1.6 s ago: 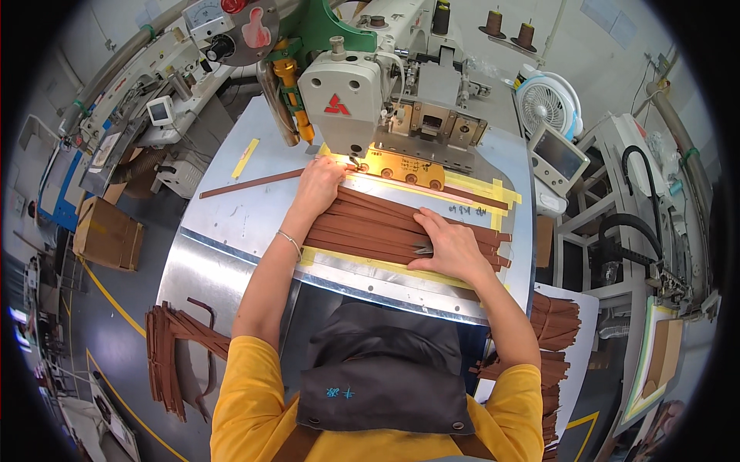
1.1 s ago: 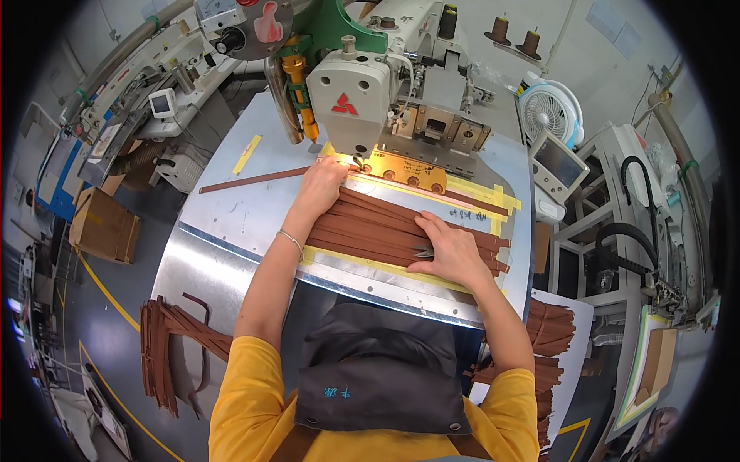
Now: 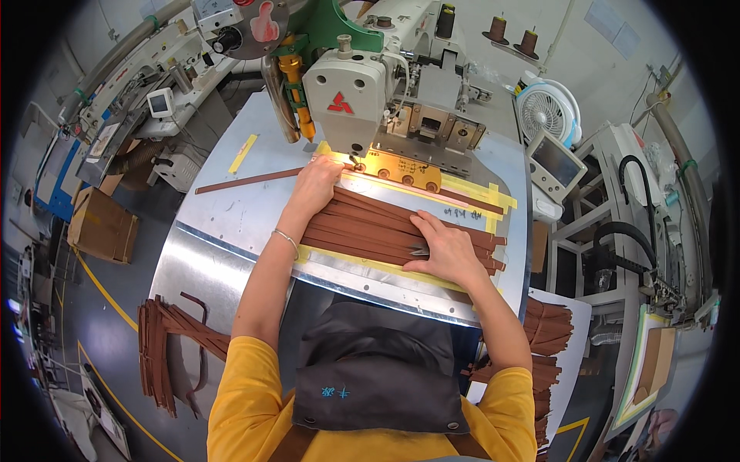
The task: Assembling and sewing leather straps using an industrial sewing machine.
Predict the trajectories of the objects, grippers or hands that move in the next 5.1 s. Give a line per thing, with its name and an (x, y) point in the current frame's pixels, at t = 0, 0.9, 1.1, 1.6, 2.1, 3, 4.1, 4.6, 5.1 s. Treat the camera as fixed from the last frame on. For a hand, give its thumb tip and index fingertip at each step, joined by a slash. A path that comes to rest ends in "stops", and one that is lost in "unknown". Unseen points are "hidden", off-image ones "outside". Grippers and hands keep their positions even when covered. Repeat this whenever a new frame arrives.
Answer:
metal thread snips: (421, 251) (423, 250) (422, 252) (421, 253) (454, 256) (507, 261) (542, 217) (531, 213) (484, 228)
brown leather strap: (266, 177) (266, 176) (267, 177) (266, 177) (262, 183) (257, 188) (260, 191) (255, 192) (262, 190)
brown leather strap: (427, 191) (427, 191) (427, 191) (427, 191) (427, 191) (294, 188) (260, 187) (255, 189) (261, 186)
brown leather strap: hidden hidden hidden hidden hidden (436, 231) (425, 200) (411, 200) (420, 196)
left hand: (334, 175)/(339, 171) (335, 176)/(336, 175) (337, 177)/(338, 174) (317, 177)/(320, 172) (273, 185)/(276, 178) (286, 192)/(285, 193) (356, 205)/(360, 185) (357, 207)/(353, 183) (349, 199)/(348, 183)
right hand: (406, 271)/(417, 218) (407, 270)/(418, 218) (407, 271)/(418, 218) (407, 271)/(418, 219) (449, 255)/(456, 225) (498, 266)/(505, 261) (520, 221)/(524, 221) (511, 220)/(514, 219) (491, 228)/(476, 217)

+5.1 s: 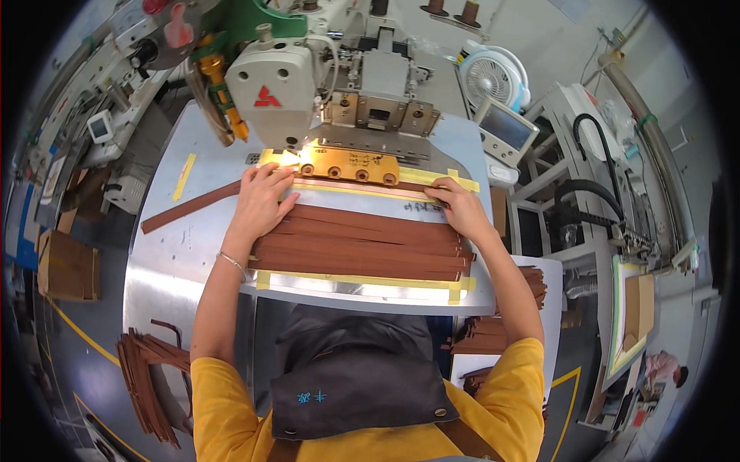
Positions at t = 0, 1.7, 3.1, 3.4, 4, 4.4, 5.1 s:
metal thread snips: (441, 203) (333, 238) (399, 256) (412, 260) (401, 238) stops
brown leather strap: (206, 201) (167, 195) (190, 218) (213, 216) (206, 201) stops
brown leather strap: (205, 198) (167, 190) (192, 209) (214, 206) (206, 194) stops
brown leather strap: (364, 187) (377, 173) stops
left hand: (295, 195)/(291, 178) (197, 182)/(200, 173) (241, 188)/(245, 181) (295, 173)/(306, 159) (285, 170)/(284, 170) stops
right hand: (448, 203)/(430, 193) (324, 253)/(333, 200) (386, 273)/(386, 221) (398, 280)/(399, 228) (388, 261)/(388, 211) stops

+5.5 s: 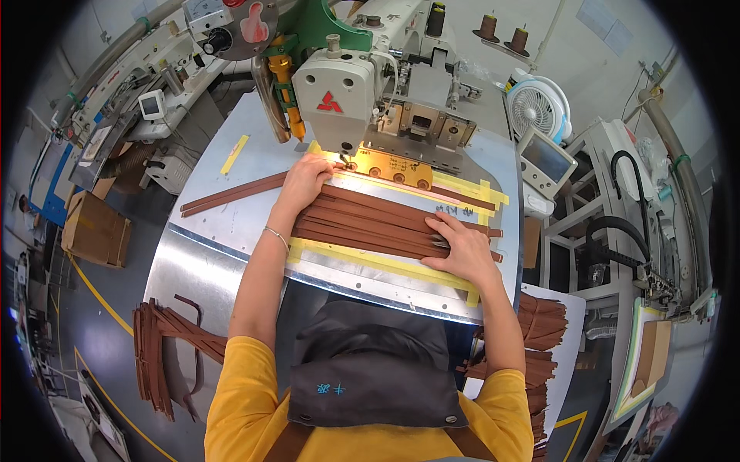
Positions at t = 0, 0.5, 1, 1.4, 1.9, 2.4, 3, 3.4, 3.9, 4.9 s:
metal thread snips: (442, 243) (442, 242) (442, 241) (441, 241) (438, 243) (494, 219) (495, 241) (503, 242) (559, 253) (522, 212)
brown leather strap: (251, 184) (251, 185) (251, 184) (252, 183) (241, 187) (247, 199) (251, 197) hidden hidden hidden
brown leather strap: (419, 187) (419, 187) (419, 187) (419, 187) (419, 187) (413, 196) (347, 179) (245, 183) (255, 187) (250, 187)
brown leather strap: hidden hidden hidden hidden hidden hidden (437, 228) (419, 224) (467, 224) (411, 199)
left hand: (329, 174)/(327, 173) (329, 175)/(328, 173) (329, 174)/(328, 173) (328, 175)/(327, 174) (302, 177)/(304, 168) (297, 189)/(302, 181) (323, 200)/(323, 197) (256, 182)/(258, 187) (260, 183)/(254, 187) (344, 202)/(343, 181)
right hand: (427, 264)/(432, 221) (427, 263)/(433, 222) (428, 264)/(434, 222) (427, 263)/(434, 220) (425, 263)/(431, 221) (490, 221)/(495, 213) (494, 246)/(496, 241) (493, 250)/(499, 239) (538, 249)/(539, 250) (497, 216)/(499, 216)

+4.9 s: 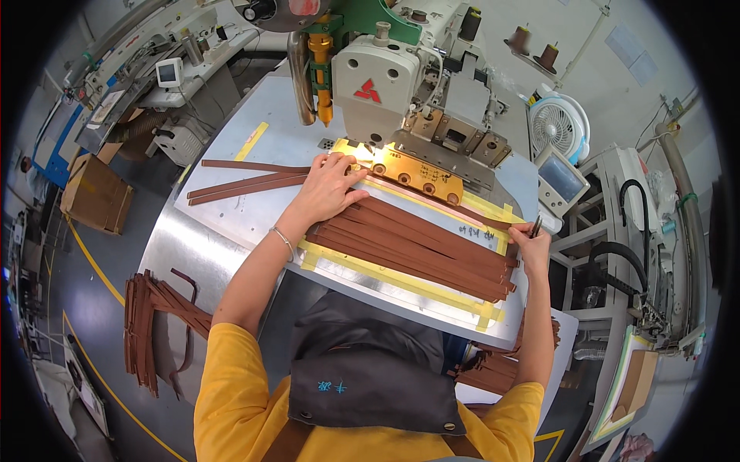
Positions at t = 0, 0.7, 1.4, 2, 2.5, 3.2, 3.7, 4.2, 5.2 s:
metal thread snips: (535, 228) (485, 232) (462, 263) (389, 235) (381, 230) (382, 230) (416, 249) (442, 269) (439, 245)
brown leather strap: (257, 186) (257, 186) (264, 186) (228, 164) (225, 162) (225, 163) (237, 176) (273, 190) (267, 176)
left hand: (363, 193)/(365, 172) (357, 186)/(361, 173) (319, 179)/(323, 163) (263, 156)/(265, 150) (259, 154)/(261, 148) (258, 155)/(260, 149) (275, 171)/(277, 166) (363, 165)/(372, 159) (348, 163)/(348, 164)
right hand: (510, 228)/(512, 228) (492, 230)/(481, 219) (446, 269)/(458, 232) (377, 248)/(395, 201) (369, 242)/(387, 198) (371, 243)/(388, 198) (405, 263)/(418, 218) (427, 281)/(441, 237) (422, 262)/(437, 220)

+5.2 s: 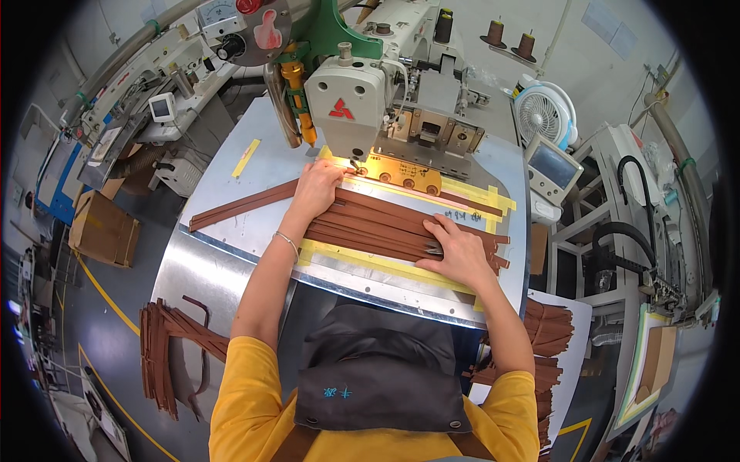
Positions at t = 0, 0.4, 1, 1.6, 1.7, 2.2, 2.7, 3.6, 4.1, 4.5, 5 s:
metal thread snips: (434, 248) (434, 248) (433, 248) (435, 248) (435, 248) (435, 247) (433, 247) (499, 219) (536, 238) (522, 250) (602, 248)
brown leather strap: (427, 193) (427, 193) (427, 193) (427, 193) (427, 193) (427, 193) (427, 193) (425, 202) (434, 225) (259, 191) (254, 198)
brown leather strap: hidden hidden hidden hidden hidden hidden hidden hidden hidden (427, 232) (506, 196)
right hand: (419, 267)/(430, 224) (419, 266)/(430, 224) (419, 266)/(429, 225) (419, 266)/(430, 224) (419, 265)/(429, 223) (419, 266)/(430, 224) (418, 264)/(430, 224) (490, 227)/(498, 219) (506, 243)/(507, 245) (511, 255)/(516, 250) (581, 237)/(581, 231)

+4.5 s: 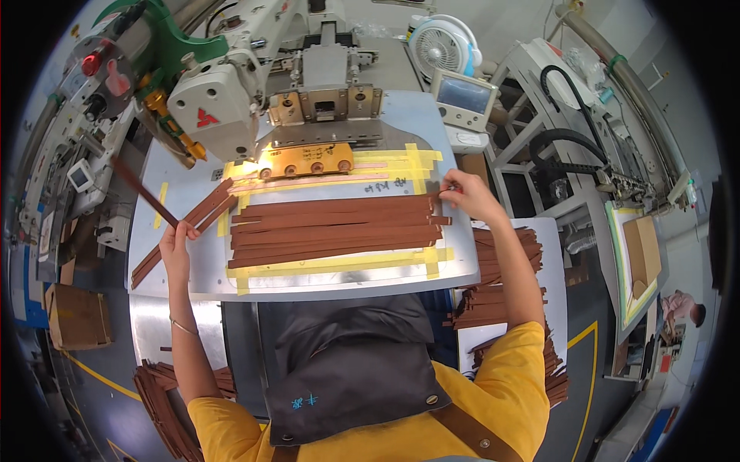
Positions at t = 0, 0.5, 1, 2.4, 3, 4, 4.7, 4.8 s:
metal thread snips: (453, 187) (539, 159) (501, 178) hidden (402, 177) (328, 230) (301, 228) (300, 228)
brown leather strap: (185, 228) (185, 228) (185, 228) (185, 228) (185, 228) (154, 232) (148, 228) (147, 228)
brown leather strap: (347, 201) (409, 139) (402, 190) (311, 180) (307, 177) (280, 165) stops
left hand: (187, 222)/(192, 227) (172, 227)/(171, 248) (263, 198)/(261, 185) (272, 201)/(261, 181) (258, 200)/(256, 186) (191, 209)/(190, 204) (179, 208)/(178, 204) (179, 208)/(178, 203)
right hand: (443, 195)/(447, 188) (512, 155)/(510, 149) (488, 189)/(484, 185) (432, 171)/(418, 161) (413, 177)/(395, 173) (323, 248)/(314, 196) (297, 246)/(291, 196) (296, 244)/(290, 195)

